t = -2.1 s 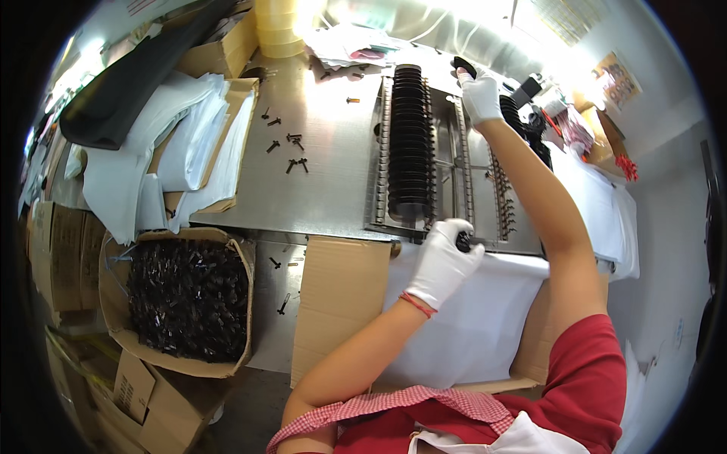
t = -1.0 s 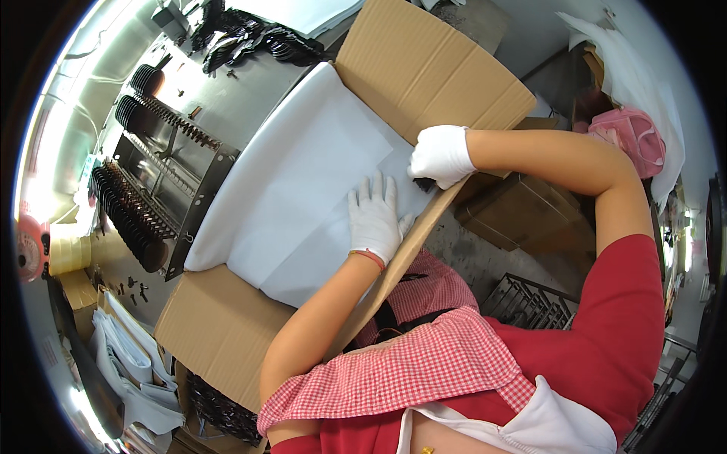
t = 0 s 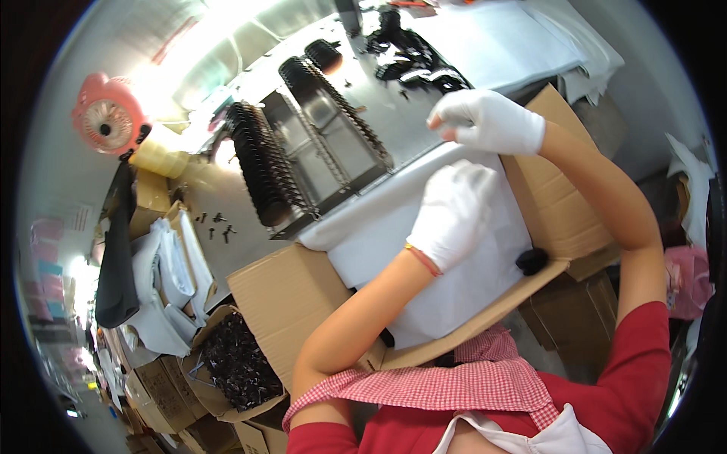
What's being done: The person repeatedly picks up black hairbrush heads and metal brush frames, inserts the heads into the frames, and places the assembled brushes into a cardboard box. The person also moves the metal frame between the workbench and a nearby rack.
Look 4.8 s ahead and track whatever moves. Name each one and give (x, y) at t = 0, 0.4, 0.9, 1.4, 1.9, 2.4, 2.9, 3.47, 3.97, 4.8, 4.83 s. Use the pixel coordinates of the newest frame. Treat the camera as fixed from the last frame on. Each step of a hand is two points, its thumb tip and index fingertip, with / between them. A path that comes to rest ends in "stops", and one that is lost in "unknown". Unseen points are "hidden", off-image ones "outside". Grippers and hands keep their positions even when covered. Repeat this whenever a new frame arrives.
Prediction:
stack of black oval pieces: (323, 54) (321, 58) (333, 63) (314, 147) (377, 183) (356, 156) (520, 246) hidden hidden hidden hidden
left hand: (485, 207)/(488, 170) (384, 170)/(368, 177) (395, 176)/(377, 181) (297, 134)/(296, 128) (377, 184)/(370, 181) (313, 137)/(336, 120) (429, 321)/(450, 300) (416, 329)/(425, 320) (405, 333)/(421, 313) (285, 195)/(250, 169) (288, 195)/(250, 173)
right hand: (445, 136)/(434, 126) (323, 76)/(330, 46) (338, 69)/(321, 61) (317, 156)/(294, 143) (312, 65)/(304, 60) (359, 152)/(335, 134) (527, 246)/(517, 241) (524, 260)/(522, 249) (522, 265)/(524, 247) (332, 201)/(328, 191) (332, 199)/(330, 192)

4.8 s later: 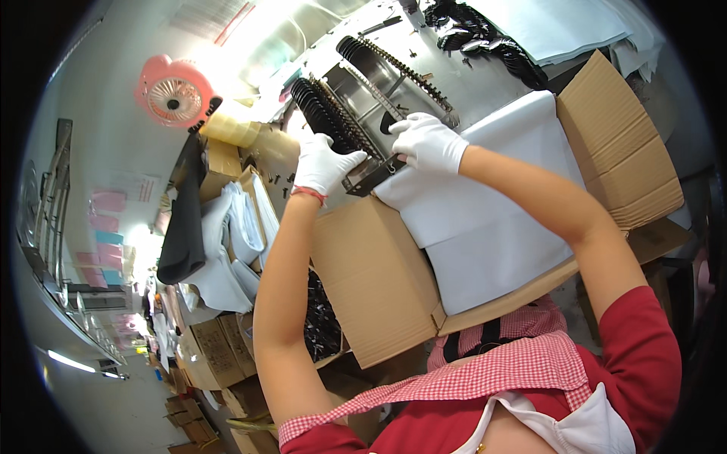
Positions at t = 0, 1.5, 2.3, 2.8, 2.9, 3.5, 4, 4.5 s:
thick stack of black oval pieces: (321, 117) (383, 147) (357, 161) (391, 128) (391, 131) (365, 152) (393, 121) (380, 124)
left hand: (361, 156)/(325, 138) (348, 136)/(332, 127) (349, 144)/(360, 142) (333, 117)/(320, 112) (331, 116)/(319, 113) (355, 138)/(368, 140) (326, 98)/(316, 78) (300, 90)/(299, 79)
right hand: (403, 160)/(401, 153) (381, 161)/(374, 143) (349, 176)/(343, 135) (390, 142)/(379, 118) (392, 144)/(378, 122) (357, 163)/(349, 126) (397, 131)/(392, 120) (385, 128)/(384, 108)

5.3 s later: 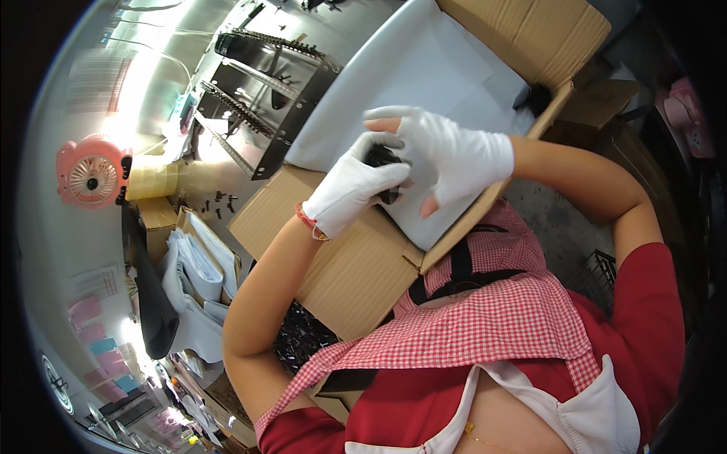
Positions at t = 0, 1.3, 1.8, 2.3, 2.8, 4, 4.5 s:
thick stack of black oval pieces: (384, 170) (428, 240) stops
small stack of black oval pieces: (231, 45) (231, 45) (230, 45) (225, 53) (220, 61) hidden hidden
left hand: (404, 172)/(404, 154) (399, 180)/(398, 178) (237, 54)/(223, 37) (250, 39)/(239, 25) (227, 73)/(216, 69) (453, 205)/(434, 225) (438, 194)/(412, 199)
right hand: (414, 194)/(375, 127) (425, 224)/(437, 205) (285, 110)/(278, 87) (300, 107)/(281, 88) (271, 107)/(269, 67) (344, 135)/(333, 135) (293, 121)/(293, 99)

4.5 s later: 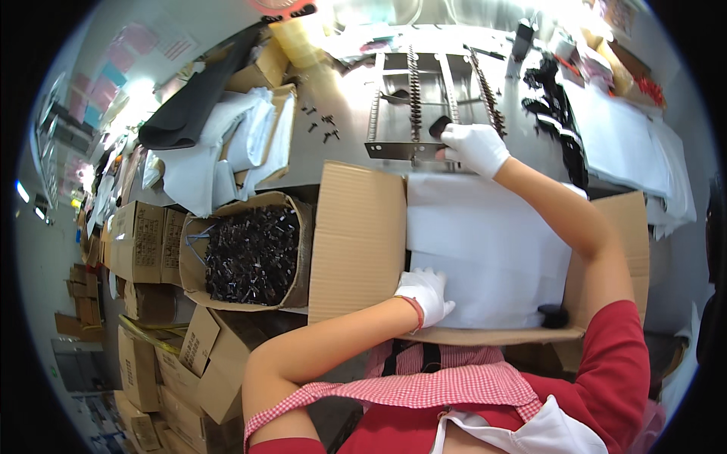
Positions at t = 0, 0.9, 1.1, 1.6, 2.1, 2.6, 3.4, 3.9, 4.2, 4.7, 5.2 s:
metal slotted frame: (432, 104) (311, 85) (244, 131) (225, 195) (243, 235) (305, 123) (557, 413) outside outside outside hidden
thin metal rod: hidden hidden (384, 124) (338, 190) (520, 92) (652, 254) hidden hidden hidden hidden hidden
left hand: (451, 298)/(432, 280) (280, 103)/(254, 50) (219, 148)/(200, 103) (203, 216)/(189, 177) (212, 240)/(205, 201) (282, 166)/(273, 81) (530, 434)/outside outside outside outside (444, 445)/(443, 449)
right hand: (440, 154)/(456, 144) (428, 111)/(435, 126) (426, 89)/(423, 93) (276, 136)/(279, 142) (565, 65)/(550, 69) (690, 264)/(681, 263) (528, 428)/(566, 429) outside outside outside outside

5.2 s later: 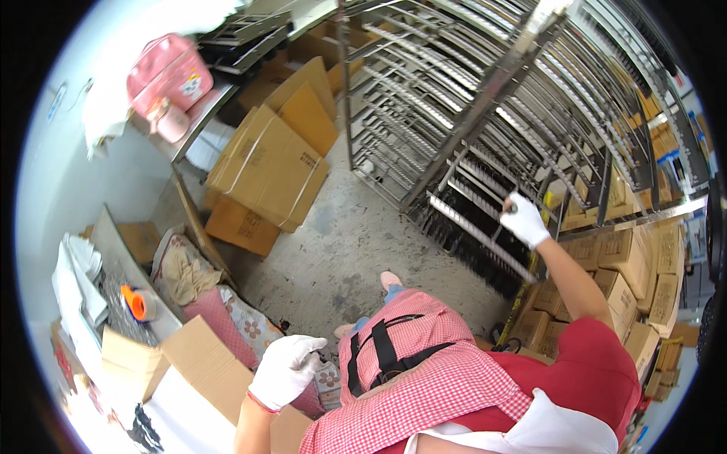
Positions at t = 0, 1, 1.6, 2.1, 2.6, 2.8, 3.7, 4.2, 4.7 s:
metal frame with four rows of black pieces: (483, 225) hidden outside outside outside outside outside stops

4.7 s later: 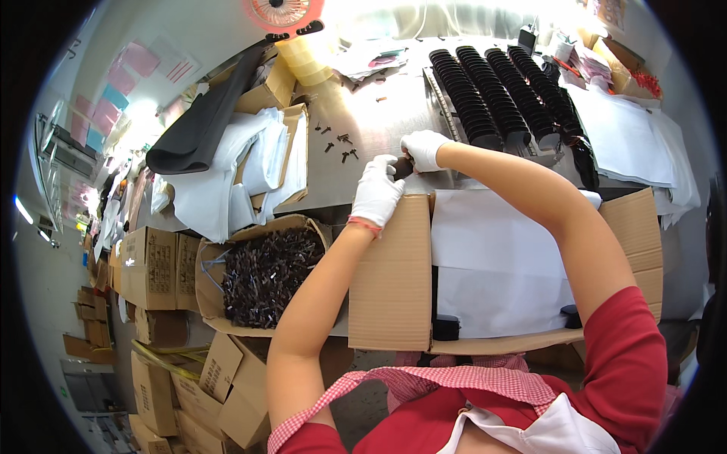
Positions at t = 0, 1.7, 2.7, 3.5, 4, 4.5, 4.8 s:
metal frame with four rows of black pieces: (500, 108) (500, 108) (494, 114) (484, 114) (485, 113) (490, 112) (478, 114)
bunch of black oval pieces: hidden hidden (545, 129) (534, 127) (546, 127) (545, 115) (532, 108)
left hand: (401, 179)/(391, 157) (464, 323)/(446, 318) (509, 184)/(511, 171) (507, 183)/(505, 172) (517, 173)/(510, 164) (508, 187)/(509, 172) (502, 192)/(508, 180)
right hand: (416, 169)/(414, 159) (555, 182)/(552, 168) (530, 155)/(526, 136) (532, 142)/(525, 116) (541, 131)/(535, 108) (538, 108)/(548, 96) (527, 120)/(524, 91)

